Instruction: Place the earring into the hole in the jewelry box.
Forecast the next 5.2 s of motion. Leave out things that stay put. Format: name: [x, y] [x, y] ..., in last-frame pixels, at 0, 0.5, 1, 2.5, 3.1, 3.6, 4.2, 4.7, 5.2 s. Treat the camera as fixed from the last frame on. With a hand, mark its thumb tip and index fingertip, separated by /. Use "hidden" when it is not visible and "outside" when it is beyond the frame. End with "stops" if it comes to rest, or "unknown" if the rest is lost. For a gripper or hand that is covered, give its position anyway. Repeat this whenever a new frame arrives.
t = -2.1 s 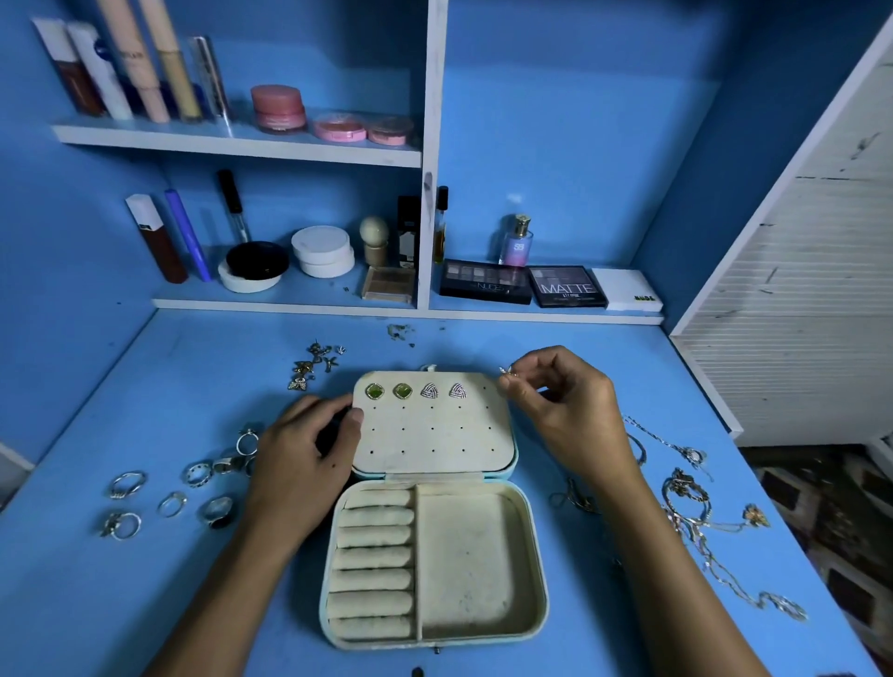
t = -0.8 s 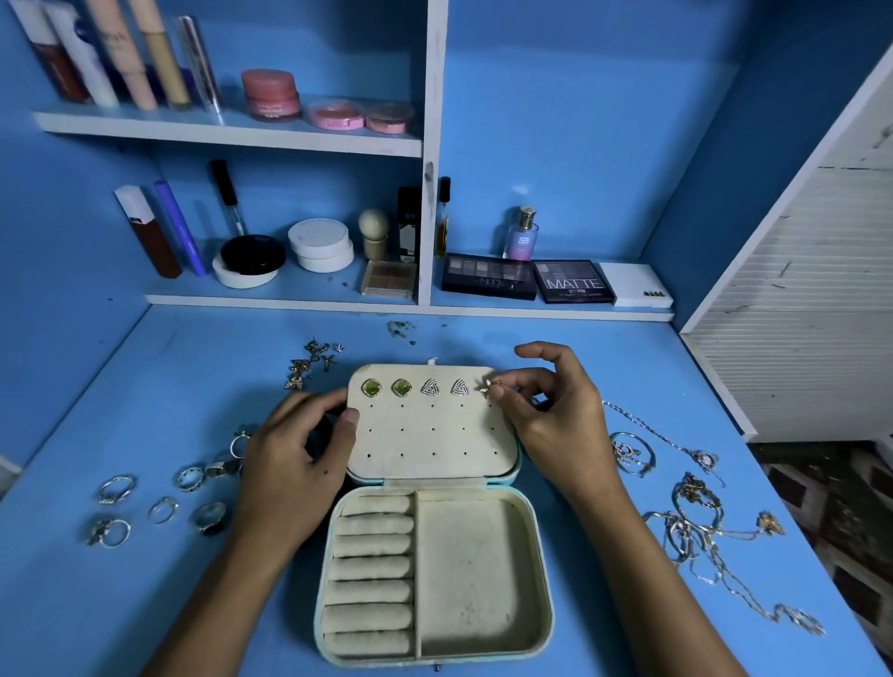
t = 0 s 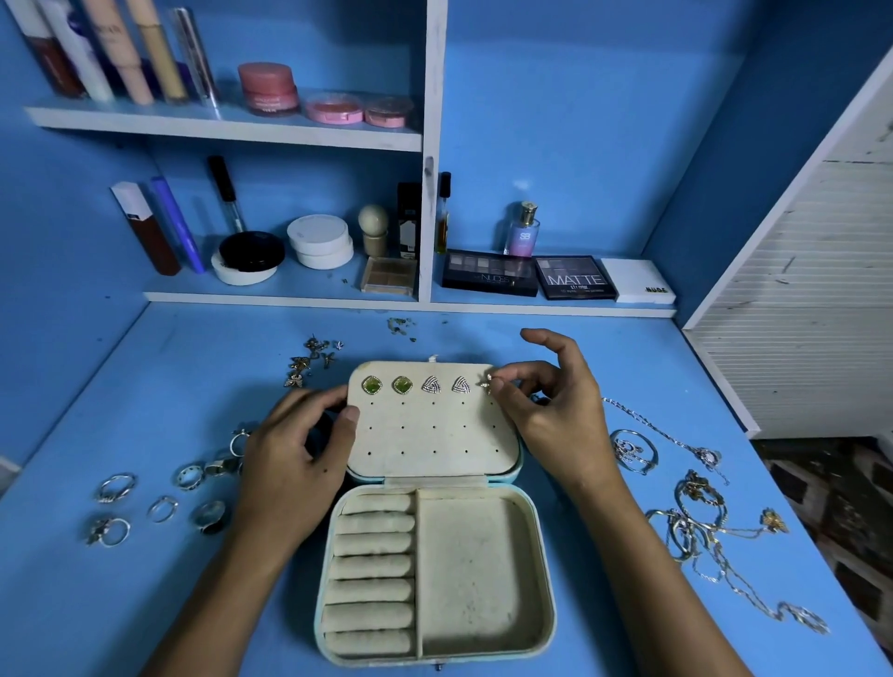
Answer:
silver starfish earring: [486, 381] [492, 379] [489, 379] [486, 381] [487, 380] [489, 378] [499, 375] [527, 448] hidden
cream perforated earring panel of jewelry box: [433, 419] [433, 417] [433, 419] [432, 420] [433, 420] [434, 419] [434, 415] [439, 459] [440, 513]
tiny earring back: hidden hidden hidden hidden hidden [393, 308] [398, 298] [423, 317] [462, 391]
left hand: [351, 409]/[357, 392] [351, 408]/[355, 391] [353, 410]/[358, 393] [391, 325]/[400, 327] [396, 326]/[398, 328] [383, 316]/[388, 314] [389, 301]/[399, 297] [414, 324]/[422, 310] [454, 394]/[460, 386]
right hand: [492, 381]/[520, 337] [516, 366]/[511, 346] [493, 376]/[491, 371] [491, 376]/[490, 380] [492, 375]/[491, 379] [492, 374]/[491, 374] [501, 373]/[505, 360] [521, 456]/[531, 433] [532, 531]/[546, 505]

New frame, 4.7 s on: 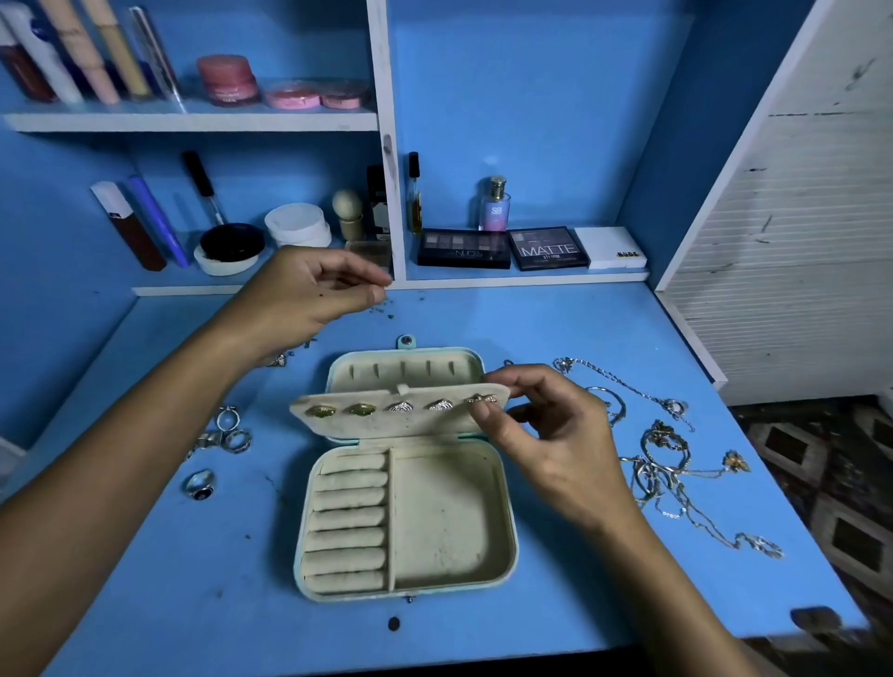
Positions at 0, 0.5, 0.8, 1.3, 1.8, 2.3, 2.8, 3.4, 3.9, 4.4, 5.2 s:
cream perforated earring panel of jewelry box: [399, 413] [403, 463] [403, 467] [403, 470] [404, 473] stops
tiny earring back: [386, 289] [422, 352] [442, 378] [468, 402] [476, 421] [479, 450] [488, 459] [491, 463] [490, 473] stops
left hand: [379, 296]/[386, 282] [414, 356]/[421, 349] [431, 379]/[447, 379] [466, 407]/[471, 401] [466, 425]/[484, 420] [477, 457]/[488, 448] [491, 462]/[504, 456] [492, 466]/[502, 460] [493, 477]/[512, 471] [499, 481]/[519, 489] [500, 474]/[500, 479]
right hand: [476, 407]/[484, 386] [488, 474]/[502, 450] [490, 478]/[500, 454] [491, 481]/[501, 456] [492, 479]/[509, 451] [491, 479]/[506, 454] [489, 480]/[512, 456] [491, 480]/[517, 457] [488, 483]/[513, 460] stops

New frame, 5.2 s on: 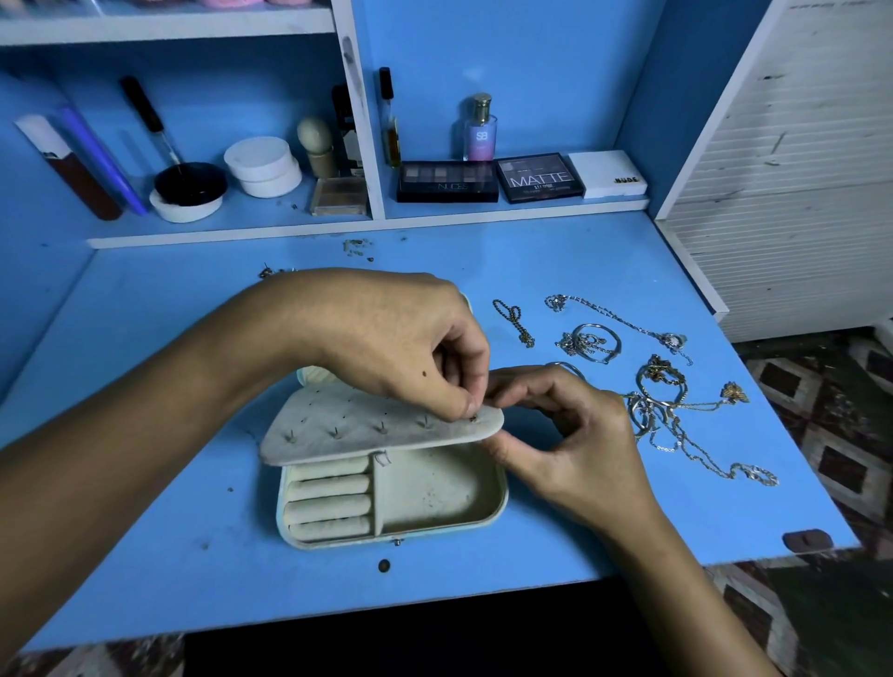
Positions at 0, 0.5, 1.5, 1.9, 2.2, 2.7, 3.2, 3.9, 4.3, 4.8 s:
silver starfish earring: hidden hidden [464, 323] [433, 286] stops
cream perforated earring panel of jewelry box: [380, 422] [379, 423] [378, 349] [381, 323] [385, 327] [388, 332] [389, 332] [368, 341] stops
left hand: [485, 413]/[485, 418] [480, 419]/[484, 423] [326, 281]/[336, 283] [273, 283]/[295, 283] [291, 310]/[303, 315] [297, 322]/[305, 318] stops
right hand: [478, 425]/[500, 403] [476, 419]/[497, 401] [462, 335]/[492, 327] [444, 290]/[470, 289] [446, 287]/[462, 294] [451, 294]/[457, 304] [395, 229]/[397, 232] [283, 279]/[284, 274] [283, 282]/[281, 279] [277, 281]/[275, 277]

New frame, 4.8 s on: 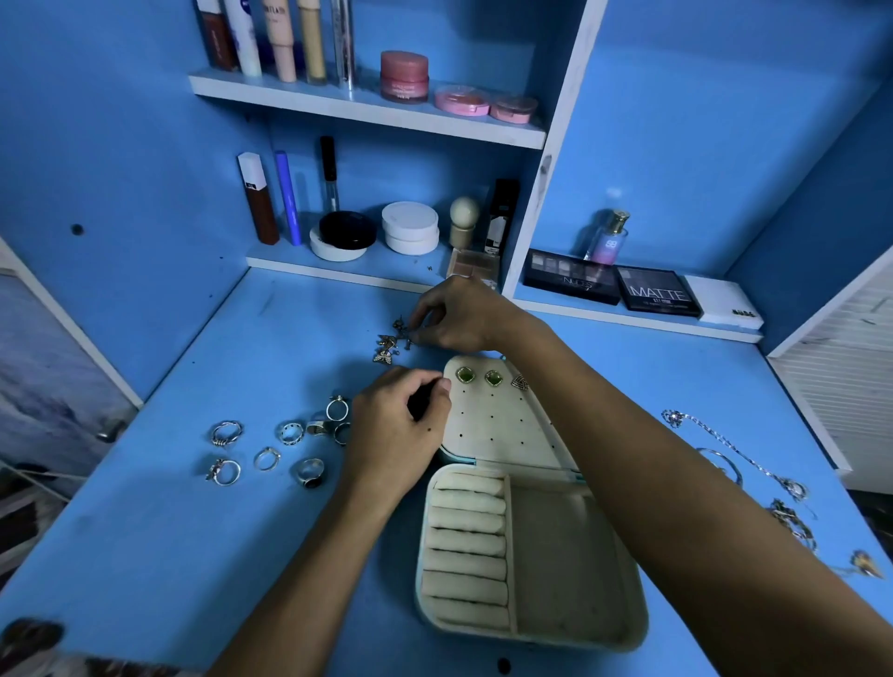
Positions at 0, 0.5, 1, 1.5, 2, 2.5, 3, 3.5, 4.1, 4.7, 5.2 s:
silver starfish earring: hidden hidden [493, 310] [573, 320] [602, 375] [594, 384] [589, 402] [587, 403] stops
cream perforated earring panel of jewelry box: [498, 416] [498, 415] [519, 414] stops
right hand: [413, 336]/[410, 331] [414, 332]/[414, 332] [485, 319]/[484, 319] [567, 333]/[572, 310] [592, 381]/[599, 375] [602, 391]/[601, 377] [594, 411]/[604, 395] [587, 410]/[591, 398] [585, 409]/[587, 396] [586, 404]/[608, 372] [580, 404]/[603, 375]

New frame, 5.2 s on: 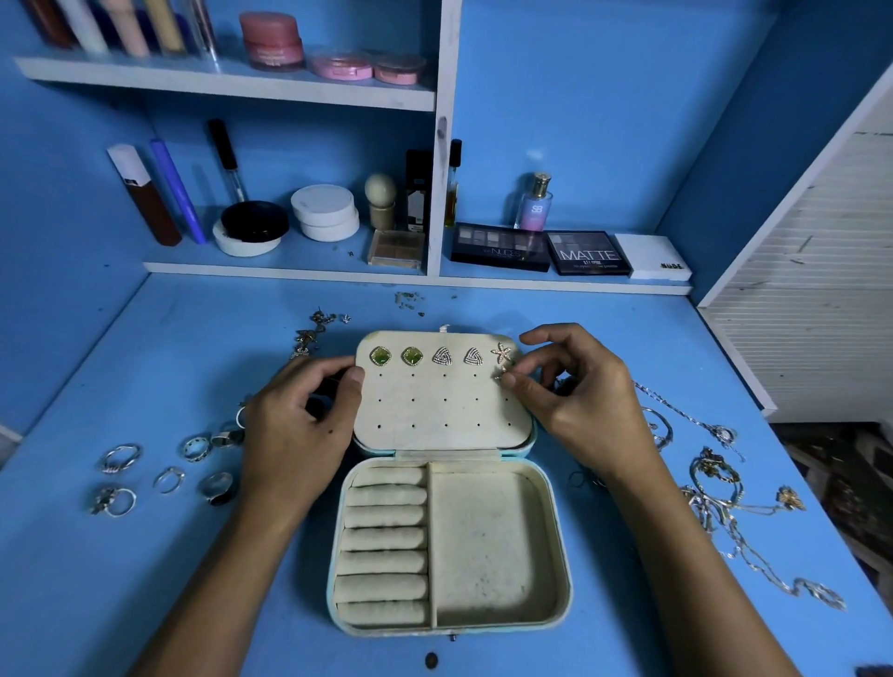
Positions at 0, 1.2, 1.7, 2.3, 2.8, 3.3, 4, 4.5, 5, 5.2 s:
silver starfish earring: [502, 353] [502, 353] [502, 353] [502, 353] [502, 353] [502, 353] [529, 385] hidden hidden hidden
silver starfish earring: [501, 375] [498, 374] [498, 374] [499, 373] [500, 373] [505, 373] [525, 410] hidden hidden hidden
cream perforated earring panel of jewelry box: [442, 391] [444, 393] [443, 392] [445, 393] [445, 392] [446, 391] [449, 408] [449, 470] [446, 481] [446, 481]
tiny earring back: hidden hidden hidden hidden [416, 280] [407, 251] [415, 251] [459, 320] [513, 392] [522, 412]
left hand: [352, 371]/[359, 363] [352, 347]/[362, 338] [393, 285]/[394, 285] [412, 288]/[417, 293] [411, 275]/[415, 282] [394, 252]/[400, 250] [402, 247]/[417, 254] [444, 319]/[463, 323] [505, 396]/[527, 390] [520, 412]/[530, 411]
right hand: [502, 377]/[521, 345] [501, 371]/[509, 354] [499, 370]/[510, 357] [502, 370]/[512, 362] [503, 369]/[513, 360] [506, 367]/[514, 348] [524, 409]/[551, 392] [545, 471]/[559, 459] [545, 487]/[560, 471] [544, 487]/[562, 471]

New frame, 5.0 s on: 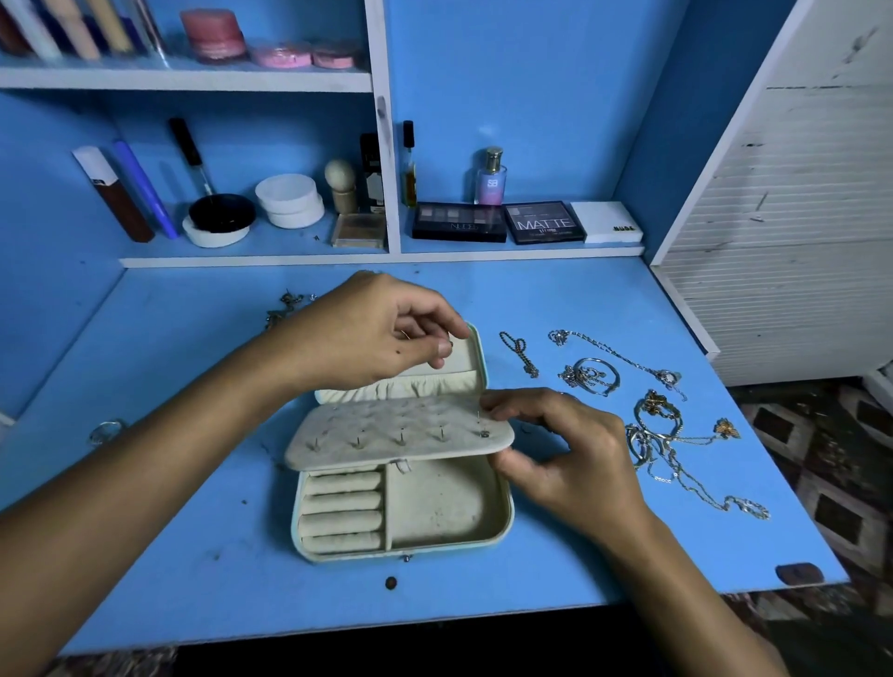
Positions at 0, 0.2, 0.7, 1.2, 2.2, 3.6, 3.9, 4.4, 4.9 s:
silver starfish earring: hidden hidden hidden hidden hidden [481, 381] [470, 318] [454, 315] [454, 315]
cream perforated earring panel of jewelry box: [399, 429] [400, 429] [398, 433] [398, 434] [399, 438] [398, 389] [399, 353] stops
tiny earring back: [453, 343] [462, 359] [474, 395] [484, 408] [485, 419] hidden hidden hidden hidden
left hand: [447, 348]/[465, 340] [461, 360]/[468, 359] [475, 396]/[477, 399] [482, 403]/[488, 412] [491, 416]/[491, 423] [361, 261]/[386, 292] [281, 277]/[319, 294] [315, 332]/[324, 322] [321, 342]/[326, 338]
right hand: [490, 428]/[502, 412] [490, 429]/[504, 412] [490, 427]/[506, 416] [487, 428]/[507, 417] [484, 431]/[506, 417] [483, 386]/[504, 379] [471, 349]/[489, 344] [467, 335]/[471, 336] [468, 333]/[469, 344]

